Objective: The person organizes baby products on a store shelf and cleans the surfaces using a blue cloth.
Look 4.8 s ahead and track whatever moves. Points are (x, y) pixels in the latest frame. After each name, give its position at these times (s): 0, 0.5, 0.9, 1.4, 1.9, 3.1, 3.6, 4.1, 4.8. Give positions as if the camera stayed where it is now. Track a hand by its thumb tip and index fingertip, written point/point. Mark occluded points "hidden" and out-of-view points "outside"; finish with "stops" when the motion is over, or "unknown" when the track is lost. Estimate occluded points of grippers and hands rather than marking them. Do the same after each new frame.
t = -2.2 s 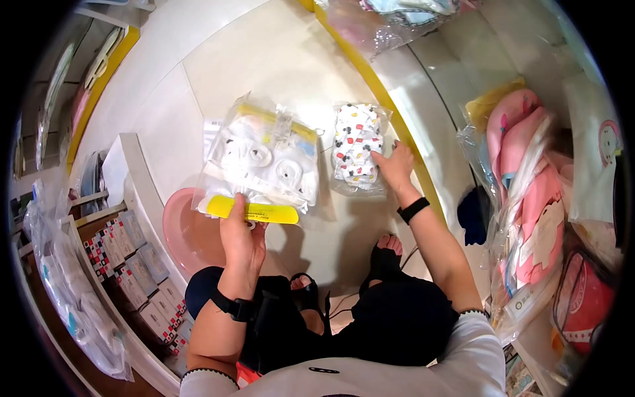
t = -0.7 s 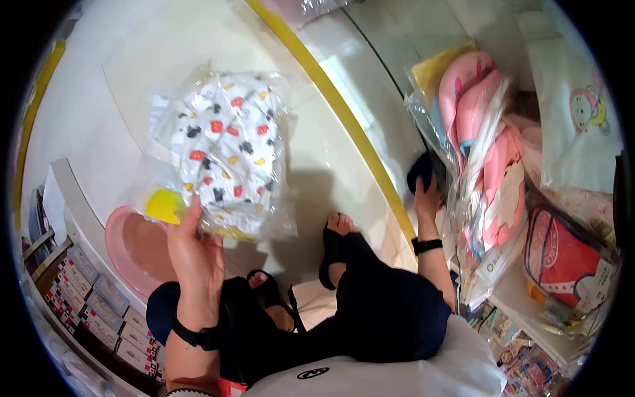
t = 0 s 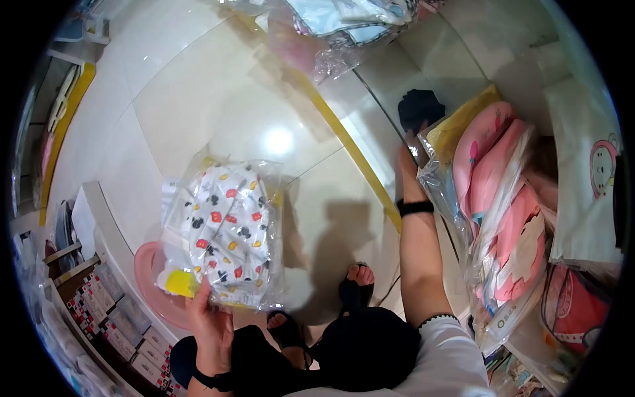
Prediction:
blue cleaning cloth: (421, 109) (384, 67) (339, 97) (374, 218) (416, 263) (414, 283) (397, 276) (356, 333) (198, 309)
bagged Mickey-print baby garment: (230, 230) (237, 227) (242, 223) (236, 218) (334, 169) hidden hidden hidden hidden
bagged white baby items with yellow header: (179, 260) (180, 254) (180, 247) (170, 237) (279, 179) (408, 188) (415, 186) hidden hidden
left hand: (204, 280)/(201, 261) (205, 280)/(202, 260) (206, 273)/(207, 250) (195, 260)/(208, 238) (298, 209)/(310, 194) (428, 228)/(425, 227) (411, 208)/(395, 186) (376, 270)/(377, 230) (190, 225)/(216, 235)
right hand: (405, 129)/(416, 115) (369, 79)/(373, 65) (359, 124)/(348, 113) (401, 233)/(387, 223) (427, 277)/(426, 263) (422, 302)/(424, 287) (409, 294)/(408, 277) (380, 294)/(372, 251) (356, 21)/(368, 35)

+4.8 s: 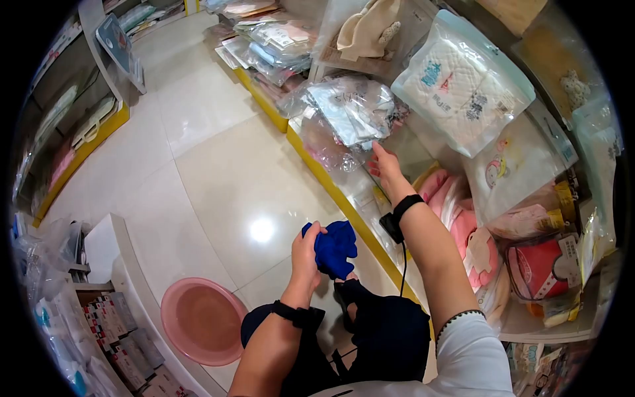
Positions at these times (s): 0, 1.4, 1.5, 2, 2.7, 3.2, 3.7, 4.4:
blue cleaning cloth: (334, 248) (311, 240) (309, 240) (306, 242) (311, 240) (416, 295) (435, 314) hidden
left hand: (315, 223)/(324, 231) (293, 214)/(303, 226) (290, 215)/(301, 225) (285, 217)/(295, 227) (283, 219)/(299, 225) (407, 267)/(399, 260) (422, 271)/(417, 265) (419, 316)/(416, 317)
right hand: (372, 144)/(374, 149) (385, 138)/(382, 141) (386, 136)/(383, 138) (371, 130)/(373, 129) (376, 151)/(402, 145) (413, 311)/(417, 296) (435, 321)/(440, 315) (440, 316)/(442, 310)

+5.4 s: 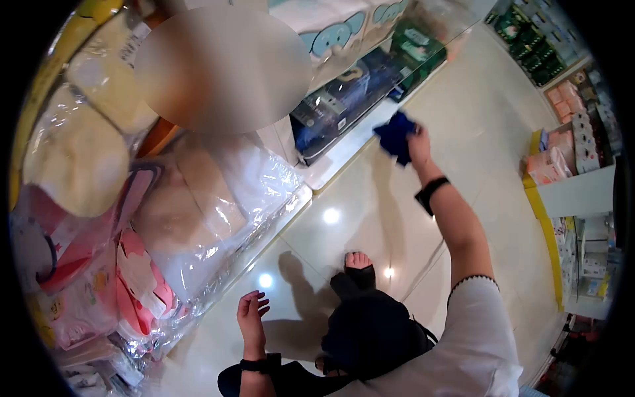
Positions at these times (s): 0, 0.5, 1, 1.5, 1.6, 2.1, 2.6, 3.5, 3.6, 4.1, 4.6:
blue cleaning cloth: (396, 136) (359, 135) (303, 229) (289, 222) (279, 248) (257, 297) (248, 342) (231, 118) (228, 102) (232, 104) (347, 202)
left hand: (254, 297)/(258, 294) (265, 294)/(270, 291) (256, 315)/(261, 311) (254, 325)/(259, 320) (257, 323)/(262, 318) (244, 328)/(242, 311) (249, 342)/(233, 318) (242, 353)/(246, 338) (239, 351)/(242, 338) (230, 347)/(234, 333) (232, 345)/(237, 333)
right hand: (408, 136)/(413, 123) (351, 148)/(355, 136) (313, 193)/(305, 193) (295, 223)/(290, 215) (292, 247)/(284, 240) (257, 287)/(251, 280) (249, 351)/(228, 329) (231, 155)/(217, 139) (221, 136)/(212, 119) (224, 132)/(224, 124) (346, 155)/(303, 148)

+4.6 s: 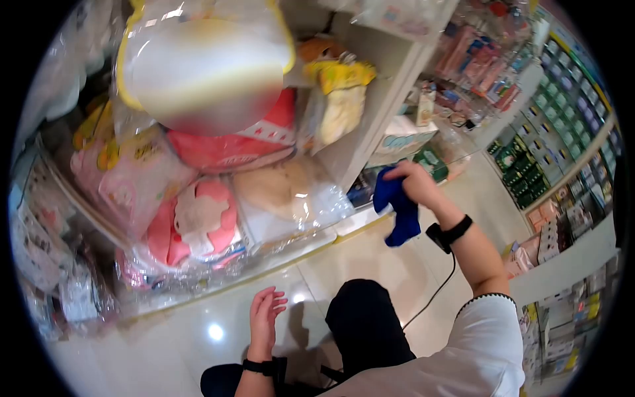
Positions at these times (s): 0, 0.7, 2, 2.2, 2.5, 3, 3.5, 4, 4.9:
blue cleaning cloth: (397, 202) (381, 145) hidden hidden (492, 280) (527, 21) hidden (416, 75) (521, 128)
left hand: (270, 296)/(275, 289) (284, 297)/(288, 293) (285, 252)/(284, 247) (318, 240)/(315, 232) (398, 182)/(389, 172) unknown
right hand: (403, 183)/(388, 176) (372, 166)/(360, 155) (462, 324)/(461, 323) (491, 326)/(489, 327) (501, 292)/(495, 294) (546, 45)/(528, 17) unknown

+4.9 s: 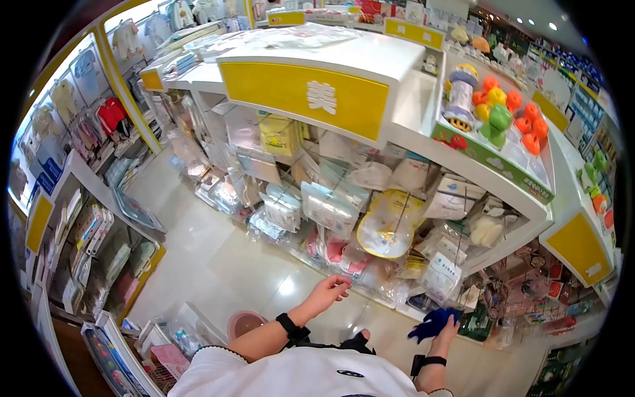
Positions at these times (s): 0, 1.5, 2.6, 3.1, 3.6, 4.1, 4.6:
blue cleaning cloth: (434, 324) (329, 296) (376, 335) (344, 327) (343, 338) (359, 328) (360, 327)
left hand: (347, 285)/(350, 283) (312, 287)/(317, 278) (331, 317)/(339, 307) (341, 306)/(348, 311) (332, 314)/(335, 313) (347, 328)/(349, 306) (346, 314)/(352, 302)
right hand: (453, 313)/(455, 314) (349, 276)/(343, 269) (400, 333)/(400, 327) (356, 335)/(368, 317) (366, 330)/(373, 323) (376, 326)/(366, 317) (384, 316)/(370, 308)

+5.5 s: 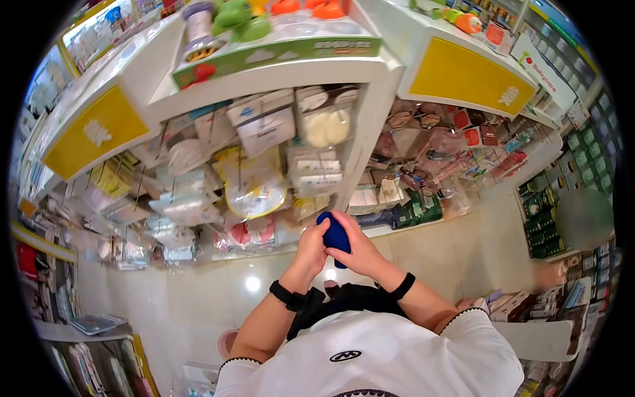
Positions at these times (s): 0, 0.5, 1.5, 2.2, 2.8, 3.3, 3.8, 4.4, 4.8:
blue cleaning cloth: (334, 236) (395, 120) (463, 178) (488, 68) (535, 114) (526, 88) (522, 92) (532, 88) (541, 113)
left hand: (325, 218)/(330, 213) (351, 207)/(337, 193) (342, 233)/(345, 227) (382, 200)/(384, 197) (399, 192)/(400, 190) (418, 181)/(419, 178) (419, 190)/(420, 187) (408, 170)/(410, 165) (457, 113)/(458, 105)
right hand: (329, 250)/(332, 215) (393, 138)/(400, 115) (475, 165)/(481, 147) (489, 91)/(478, 70) (543, 112)/(547, 97) (527, 65)/(525, 62) (539, 72)/(537, 72) (530, 68)/(531, 63) (546, 95)/(540, 87)

